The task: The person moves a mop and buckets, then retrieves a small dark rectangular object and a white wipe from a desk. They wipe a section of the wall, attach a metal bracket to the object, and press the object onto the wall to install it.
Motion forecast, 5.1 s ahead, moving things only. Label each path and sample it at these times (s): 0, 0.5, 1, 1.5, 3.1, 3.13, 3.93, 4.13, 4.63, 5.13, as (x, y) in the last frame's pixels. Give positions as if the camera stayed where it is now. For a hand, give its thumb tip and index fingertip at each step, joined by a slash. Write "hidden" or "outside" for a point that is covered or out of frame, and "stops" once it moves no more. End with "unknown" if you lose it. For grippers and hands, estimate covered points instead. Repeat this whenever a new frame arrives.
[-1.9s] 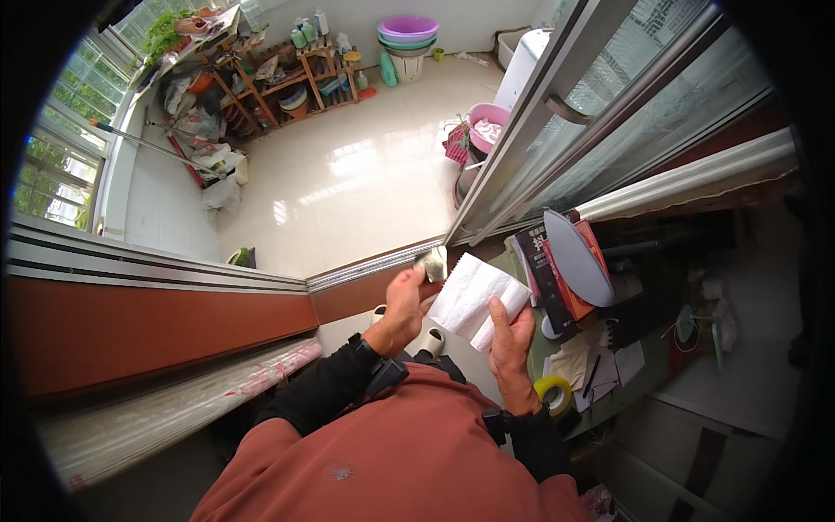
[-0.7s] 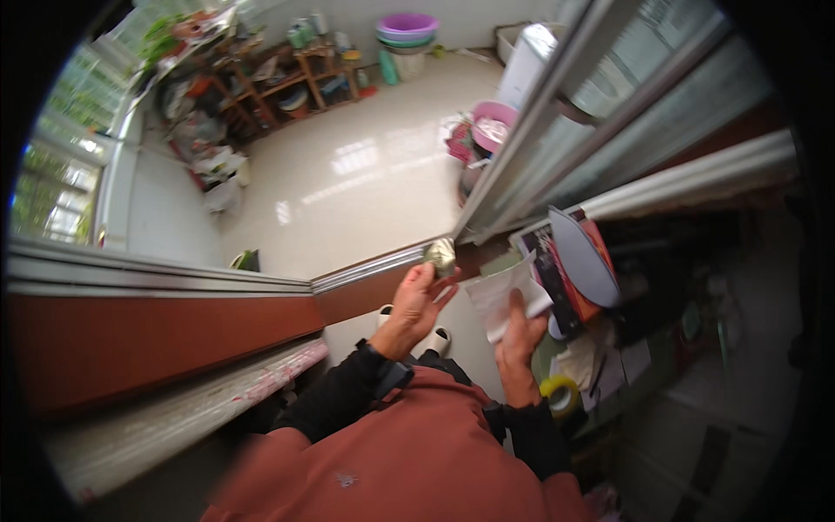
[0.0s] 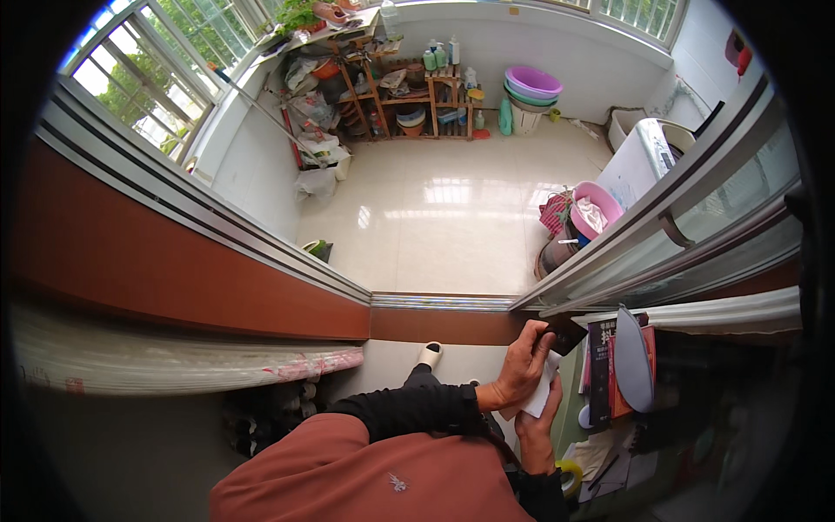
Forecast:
dark square adhesive plate: (557, 334) (567, 338) (533, 332) (532, 310) (314, 152) (311, 152) (231, 158) (226, 148) (219, 156) (236, 171)
folded stack of white tissue: (544, 382) (569, 371) (593, 456) (600, 433) hidden hidden hidden hidden hidden hidden
single white wipe: hidden (512, 387) (483, 377) (492, 363) (354, 136) (350, 137) (272, 134) (251, 141) (241, 152) (252, 166)
left hand: (550, 335)/(549, 332) (556, 338)/(555, 351) (523, 325)/(521, 336) (518, 305)/(516, 316) (309, 156)/(317, 159) (307, 156)/(314, 159) (231, 160)/(238, 159) (224, 151)/(231, 150) (218, 157)/(225, 157) (233, 176)/(241, 172)
right hand: (541, 376)/(543, 362) (558, 364)/(546, 366) (595, 443)/(594, 451) (532, 383)/(529, 366) (358, 127)/(364, 131) (353, 128)/(359, 131) (268, 128)/(266, 133) (247, 134)/(246, 139) (240, 148)/(239, 155) (242, 170)/(244, 177)

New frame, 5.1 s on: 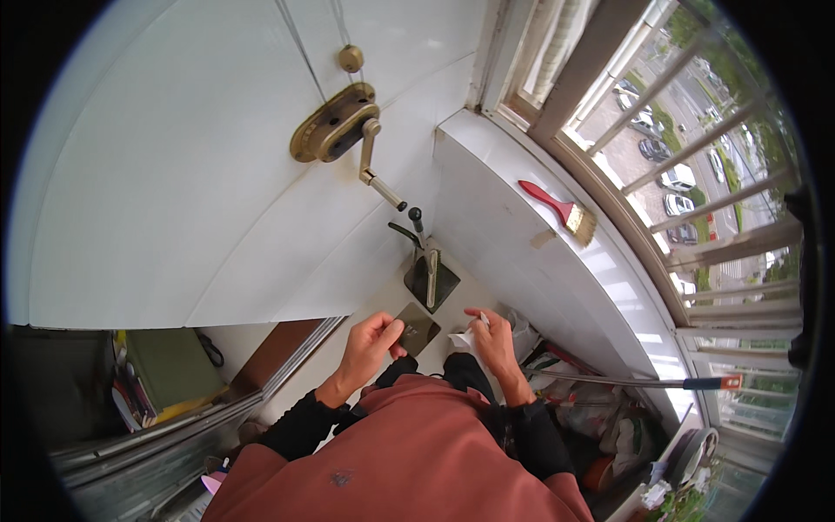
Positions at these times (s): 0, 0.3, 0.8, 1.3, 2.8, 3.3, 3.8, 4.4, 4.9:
dark square adhesive plate: (415, 329) (379, 344) (352, 404) (339, 404) (359, 346) (442, 287) (450, 209) (467, 180) (437, 208)
single white wipe: (466, 339) (454, 267) (427, 252) hidden (439, 333) (473, 310) (487, 209) (494, 201) (473, 94)
broom with dark-tipped handle: (427, 254) (427, 254) (425, 256) (402, 273) (404, 287) stops
left hand: (398, 323)/(400, 336) (363, 344)/(370, 355) (339, 410)/(350, 414) (326, 409)/(337, 415) (344, 347)/(346, 360) (427, 286)/(418, 294) (425, 205)/(431, 222) (435, 174)/(454, 189) (403, 210)/(419, 227)
right hand: (475, 320)/(469, 312) (445, 272)/(453, 258) (419, 253)/(424, 244) (403, 270)/(407, 263) (440, 313)/(442, 322) (468, 284)/(456, 284) (476, 179)/(467, 198) (472, 168)/(464, 178) (485, 86)/(475, 78)

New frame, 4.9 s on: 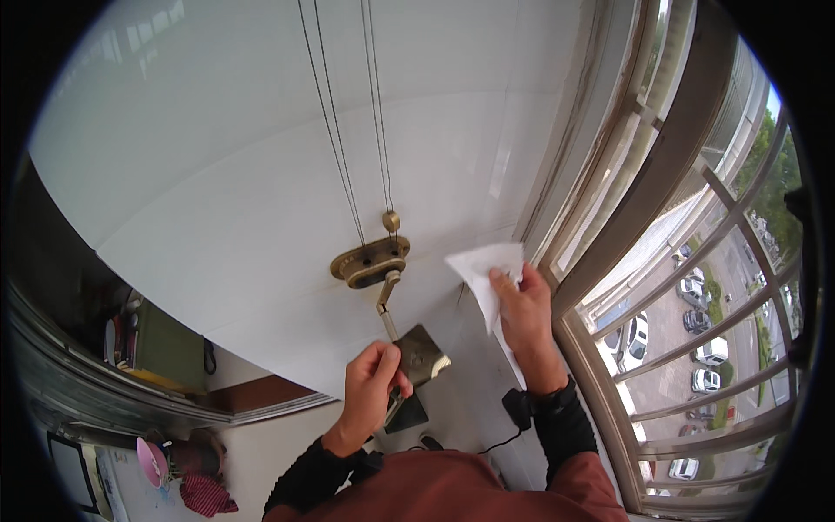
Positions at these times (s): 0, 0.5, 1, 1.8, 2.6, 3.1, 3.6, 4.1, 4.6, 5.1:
dark square adhesive plate: (419, 355) (398, 372) (386, 369) (378, 365) (369, 372) (374, 370) (361, 373) (371, 375) (364, 377) (358, 384)
single white wipe: (485, 271) (462, 15) (469, 22) (439, 20) outside (436, 36) (433, 15) outside (470, 67) (460, 35)
left hand: (392, 347)/(400, 363) (371, 366)/(381, 377) (363, 363)/(372, 373) (357, 362)/(366, 374) (346, 366)/(354, 377) (350, 367)/(359, 377) (342, 368)/(350, 379) (350, 369)/(357, 380) (344, 373)/(353, 383) (338, 380)/(346, 390)
right hand: (496, 268)/(494, 257) (461, 44)/(463, 14) (489, 42)/(488, 21) (451, 17)/(463, 25) outside/(518, 9) (455, 32)/(462, 39) (441, 26)/(453, 37) outside (486, 47)/(496, 64) (497, 62)/(500, 75)

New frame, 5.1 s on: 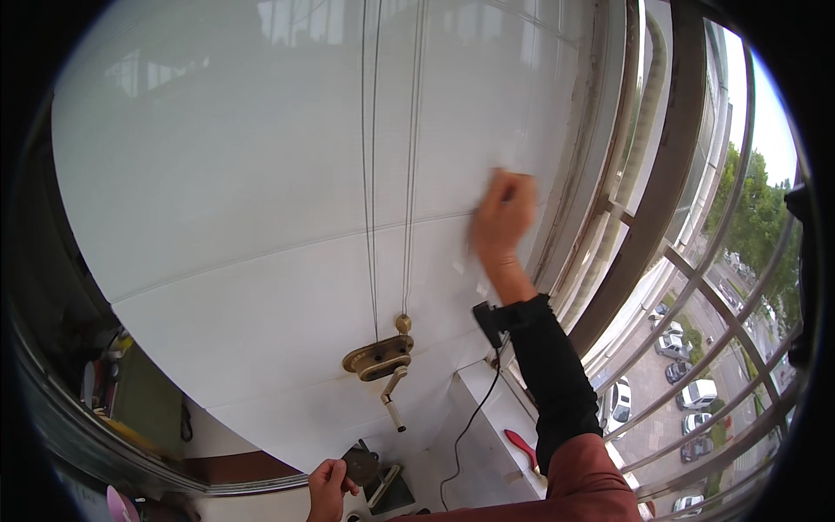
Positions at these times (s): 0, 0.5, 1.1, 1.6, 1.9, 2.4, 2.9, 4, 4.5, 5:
dark square adhesive plate: (360, 465) (368, 462) (397, 429) (425, 444) (424, 437) (421, 466) (417, 461) (423, 450) (424, 451) (421, 456)
single white wipe: (472, 161) (466, 130) (506, 397) (453, 462) (462, 454) (460, 458) (458, 461) (459, 470) (457, 471) hidden
small metal wire hook: hidden hidden hidden hidden hidden hidden (440, 443) (429, 460) stops
left hand: (341, 461)/(349, 470) (348, 455)/(355, 466) (372, 425)/(378, 439) (404, 440)/(410, 452) (397, 444)/(407, 452) (401, 450)/(412, 454) (397, 447)/(406, 455) (410, 459)/(406, 453) (410, 460)/(406, 455) (418, 463)/(417, 460)
right hand: (495, 180)/(497, 193) (470, 139)/(482, 153) (512, 381)/(505, 386) (446, 447)/(434, 443) (441, 443)/(435, 440) (439, 453)/(426, 455) (455, 434)/(444, 439) (438, 465)/(441, 459) (441, 464)/(443, 459) (441, 472)/(439, 460)

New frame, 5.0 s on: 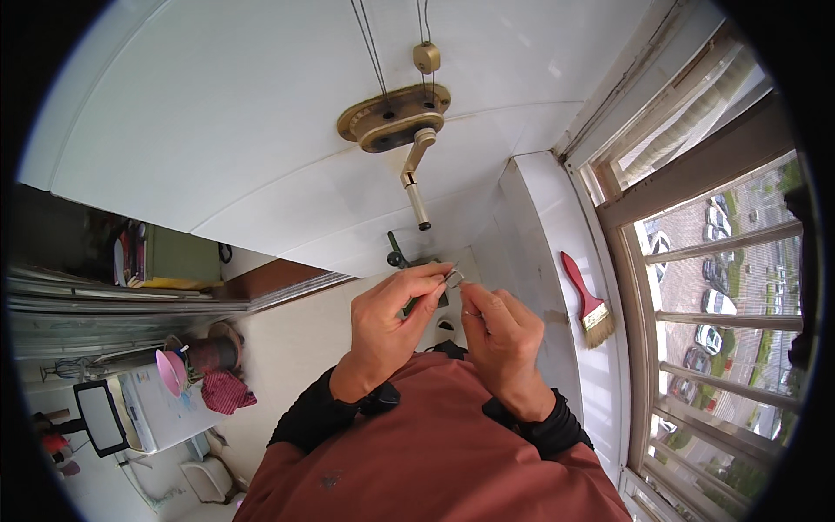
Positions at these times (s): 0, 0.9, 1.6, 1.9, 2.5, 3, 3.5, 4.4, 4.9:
dark square adhesive plate: (445, 277) (449, 277) (433, 281) (426, 279) (449, 300) (452, 306) (511, 335) (476, 349) (440, 368)
single white wipe: hidden hidden (481, 301) (485, 303) (492, 308) (571, 362) (607, 388) (608, 411) (608, 411)
small metal wire hook: (457, 279) hidden hidden hidden hidden (582, 317) (610, 364) stops
left hand: (440, 287)/(439, 283) (423, 272)/(423, 271) (424, 270)/(420, 249) (445, 294)/(432, 241) (458, 330)/(452, 274) (460, 332)/(462, 280) (508, 363)/(525, 316) (476, 374)/(496, 334) (430, 387)/(459, 349)
right hand: (470, 305)/(470, 287) (489, 283)/(480, 271) (459, 298)/(463, 295) (450, 309)/(453, 304) (462, 313)/(466, 310) (571, 323)/(571, 326) (588, 383)/(614, 377) (617, 427)/(643, 430) (462, 387)/(462, 382)

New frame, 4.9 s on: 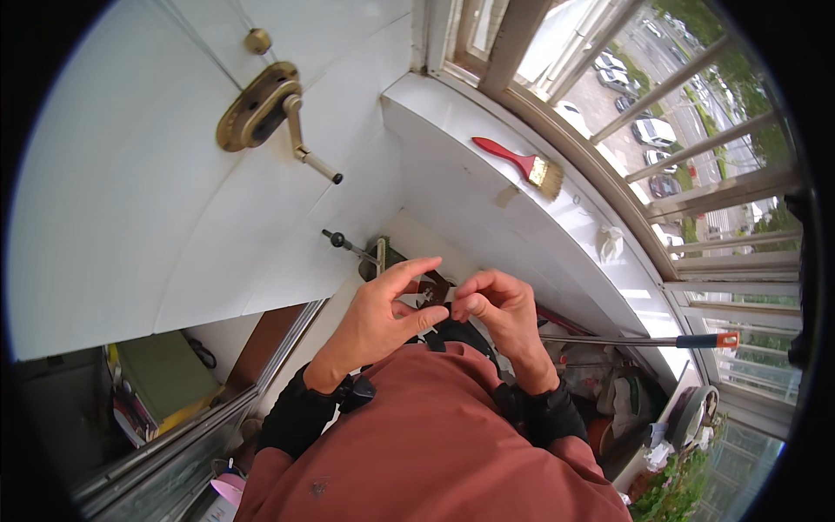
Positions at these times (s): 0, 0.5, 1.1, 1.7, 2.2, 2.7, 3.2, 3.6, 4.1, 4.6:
dark square adhesive plate: (434, 292) (429, 283) (463, 253) (454, 259) (444, 254) (452, 247) (446, 242) (453, 231) (470, 212) (513, 211)
clear plastic backing film: hidden hidden hidden hidden hidden (464, 247) (467, 232) (465, 238) (463, 246) (421, 188)
left hand: (437, 314)/(437, 263) (444, 310)/(439, 249) (475, 277)/(475, 215) (466, 282)/(469, 222) (460, 277)/(452, 219) (459, 258)/(451, 215) (438, 231)/(440, 217) (439, 230)/(432, 209) (455, 243)/(456, 236) (426, 205)/(426, 205)
right hand: (465, 295)/(462, 293) (445, 287)/(442, 283) (480, 258)/(477, 259) (472, 267)/(467, 264) (463, 258)/(460, 259) (481, 238)/(482, 243) (477, 259)/(482, 241) (469, 256)/(477, 240) (488, 230)/(476, 239) (521, 232)/(511, 233)

